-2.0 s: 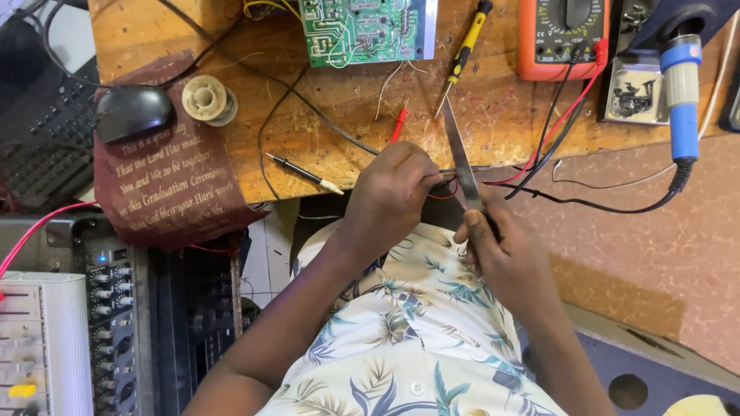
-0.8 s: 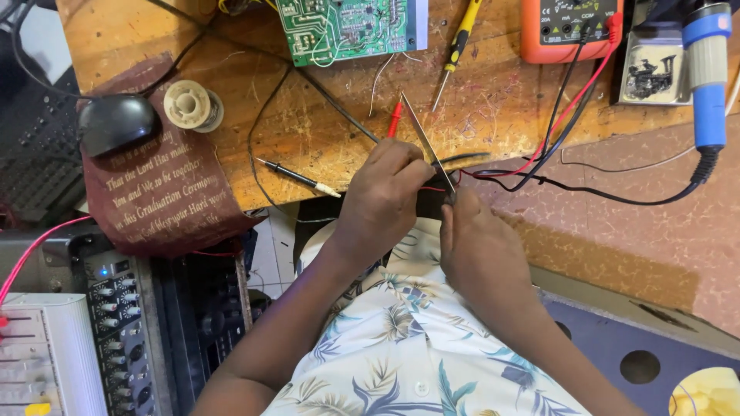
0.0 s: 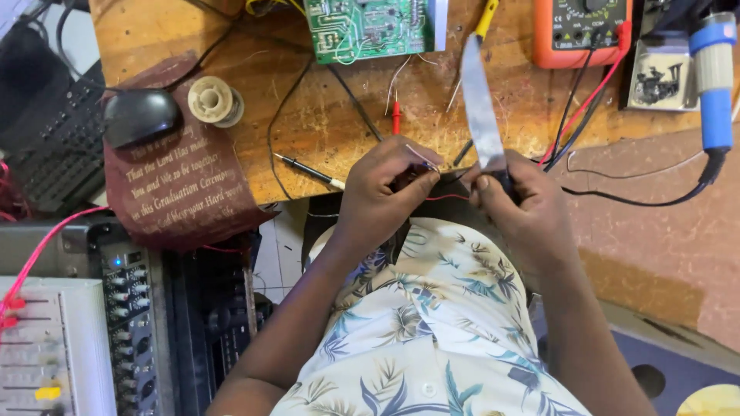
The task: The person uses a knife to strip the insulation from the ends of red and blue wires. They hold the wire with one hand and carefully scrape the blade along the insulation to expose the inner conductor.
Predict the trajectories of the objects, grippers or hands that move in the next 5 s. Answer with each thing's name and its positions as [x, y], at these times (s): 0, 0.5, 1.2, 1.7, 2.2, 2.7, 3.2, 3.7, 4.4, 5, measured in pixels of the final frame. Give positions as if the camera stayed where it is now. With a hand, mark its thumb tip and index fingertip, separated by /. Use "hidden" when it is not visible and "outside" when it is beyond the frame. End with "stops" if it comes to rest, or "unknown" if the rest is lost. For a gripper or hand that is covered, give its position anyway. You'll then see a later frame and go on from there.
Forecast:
knife with black handle: [488, 144] [474, 112] [420, 157] [418, 158] [415, 164] [414, 167] [444, 168] [439, 169] [453, 141] [452, 126]
black cable with red and blue inner wires: [368, 122] [358, 125] [343, 113] [350, 106] [363, 102] [365, 105] [359, 116] [360, 122] [366, 122] [369, 135]
left hand: [440, 171]/[441, 163] [410, 171]/[417, 167] [403, 151]/[406, 148] [399, 153]/[410, 134] [402, 162]/[415, 138] [401, 171]/[418, 144] [419, 165]/[419, 157] [420, 165]/[425, 166] [424, 172]/[429, 173] [435, 185]/[442, 184]
right hand: [475, 182]/[467, 186] [442, 146]/[448, 155] [437, 177]/[433, 154] [433, 179]/[435, 155] [428, 183]/[432, 159] [430, 187]/[432, 164] [461, 182]/[444, 180] [456, 184]/[440, 171] [464, 178]/[457, 165] [452, 174]/[456, 166]

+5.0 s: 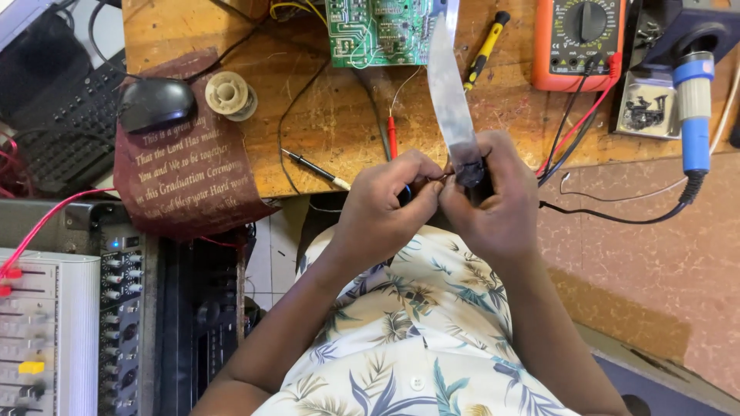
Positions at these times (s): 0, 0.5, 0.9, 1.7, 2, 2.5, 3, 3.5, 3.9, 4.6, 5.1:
knife with black handle: [458, 129] [538, 115] [470, 162] [446, 170] [444, 171] [443, 171] [443, 168] [448, 175] [444, 177] [442, 174] [442, 167]
black cable with red and blue inner wires: [380, 129] [384, 141] [367, 116] [376, 110] [375, 109] [377, 110] [384, 111] stops
left hand: [438, 182]/[445, 181] [427, 191]/[430, 196] [414, 163]/[418, 160] [420, 164]/[423, 158] [421, 164]/[421, 158] [421, 165]/[422, 159] [421, 164]/[424, 160] [422, 163]/[424, 158] [424, 163]/[428, 156] [425, 163]/[428, 158] [423, 164]/[427, 162]
right hand: [455, 174]/[459, 166] [504, 147]/[507, 136] [474, 186]/[462, 157] [452, 194]/[454, 178] [451, 196]/[452, 183] [451, 197]/[449, 184] [447, 189]/[445, 176] [448, 206]/[444, 189] [449, 201]/[436, 191] [445, 199]/[435, 192] [443, 186]/[435, 181]

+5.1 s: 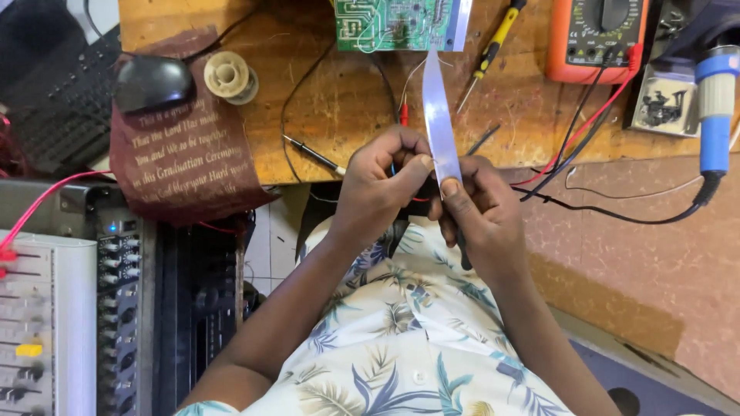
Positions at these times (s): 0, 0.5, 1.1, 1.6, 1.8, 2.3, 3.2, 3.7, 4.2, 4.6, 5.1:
knife with black handle: [446, 162] [472, 123] [450, 156] [543, 141] [509, 152] [497, 151] [464, 141] [491, 158] [446, 174] stops
black cable with red and blue inner wires: [392, 104] [391, 116] [389, 140] [393, 135] [396, 132] [394, 130] [386, 143] [383, 125] [374, 136] stops
left hand: [428, 159]/[432, 156] [438, 169]/[441, 168] [437, 184]/[443, 181] [448, 181]/[453, 174] [450, 182]/[455, 177] [444, 174]/[455, 177] [435, 180]/[438, 184] [433, 163]/[435, 163] [430, 167]/[425, 167] [430, 165]/[426, 165] [430, 163]/[428, 159]
right hand: [447, 182]/[439, 176] [454, 169]/[470, 160] [461, 176]/[459, 176] [484, 188]/[495, 163] [465, 185]/[471, 172] [464, 179]/[467, 172] [463, 174]/[474, 167] [489, 188]/[491, 163] [447, 211]/[456, 177] [446, 215]/[449, 178] [444, 214]/[448, 176]

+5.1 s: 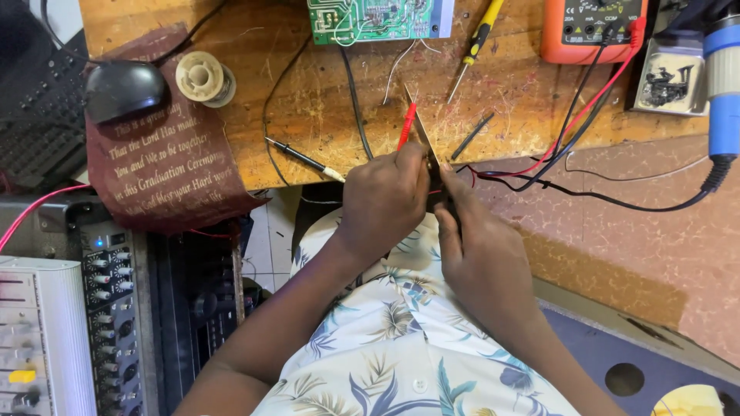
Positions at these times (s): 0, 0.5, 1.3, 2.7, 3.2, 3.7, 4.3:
knife with black handle: [435, 168] [499, 145] [448, 143] [423, 123] [466, 102] [436, 102] [505, 78]
black cable with red and blue inner wires: [363, 135] [363, 143] [373, 150] [348, 109] [332, 149] [316, 151] [303, 86]
left hand: [423, 159]/[420, 154] [434, 177]/[436, 176] [441, 190]/[440, 194] [401, 162]/[412, 176] [420, 179]/[420, 195] [412, 181]/[425, 141] [357, 154]/[372, 119]
right hand: [439, 213]/[442, 171] [454, 183]/[466, 166] [451, 182]/[449, 170] [422, 154]/[414, 154] [451, 138]/[447, 135] [437, 140]/[441, 143] [461, 103]/[459, 72]

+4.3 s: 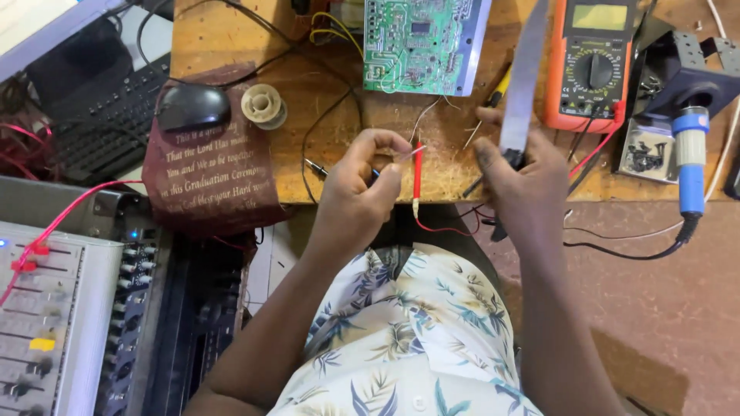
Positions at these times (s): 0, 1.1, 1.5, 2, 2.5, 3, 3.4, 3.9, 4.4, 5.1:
knife with black handle: [515, 129] [506, 140] [517, 142] [492, 161] [497, 157] [493, 152] [466, 203] [458, 191] [451, 168] [477, 205]
black cable with red and blue inner wires: [361, 116] [380, 123] [382, 128] [384, 123] [392, 131] [372, 132] [370, 149] stops
left hand: [394, 172]/[409, 147] [414, 186]/[414, 173] [413, 175]/[423, 161] [442, 179]/[439, 168] [447, 193]/[440, 185] [442, 171]/[440, 166] [443, 179]/[438, 178] [443, 174]/[439, 178] [444, 175]/[443, 176] [446, 174]/[445, 177]
right hand: [479, 144]/[479, 122] [471, 151]/[467, 149] [480, 147]/[480, 140] [443, 187]/[451, 178] [450, 185]/[457, 179] [470, 169]/[467, 162] [462, 241]/[473, 189] [459, 232]/[461, 185] [455, 219]/[454, 175] [477, 231]/[487, 185]

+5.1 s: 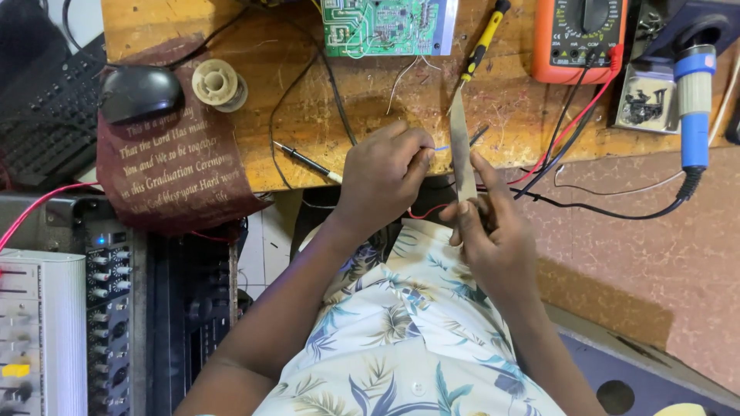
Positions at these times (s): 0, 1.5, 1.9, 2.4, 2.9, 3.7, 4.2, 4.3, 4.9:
knife with black handle: [465, 179] [440, 175] [440, 176] [448, 177] [451, 152] [465, 161] [641, 107] [520, 124] [446, 176]
black cable with red and blue inner wires: [346, 122] [347, 121] [348, 121] [344, 121] [339, 124] [341, 153] [318, 158] [322, 151] [321, 152]
left hand: [429, 148]/[428, 151] [426, 149]/[423, 145] [426, 149]/[424, 150] [428, 150]/[422, 149] [425, 174]/[428, 172] [436, 184]/[441, 190] [401, 190]/[392, 207] [417, 164]/[414, 170] [411, 170]/[410, 172]
right hand: [466, 208]/[474, 157] [440, 185]/[450, 139] [441, 183]/[451, 139] [446, 191]/[456, 136] [438, 169]/[441, 166] [459, 167]/[472, 166] [569, 139]/[565, 137] [481, 158]/[513, 142] [450, 216]/[453, 169]

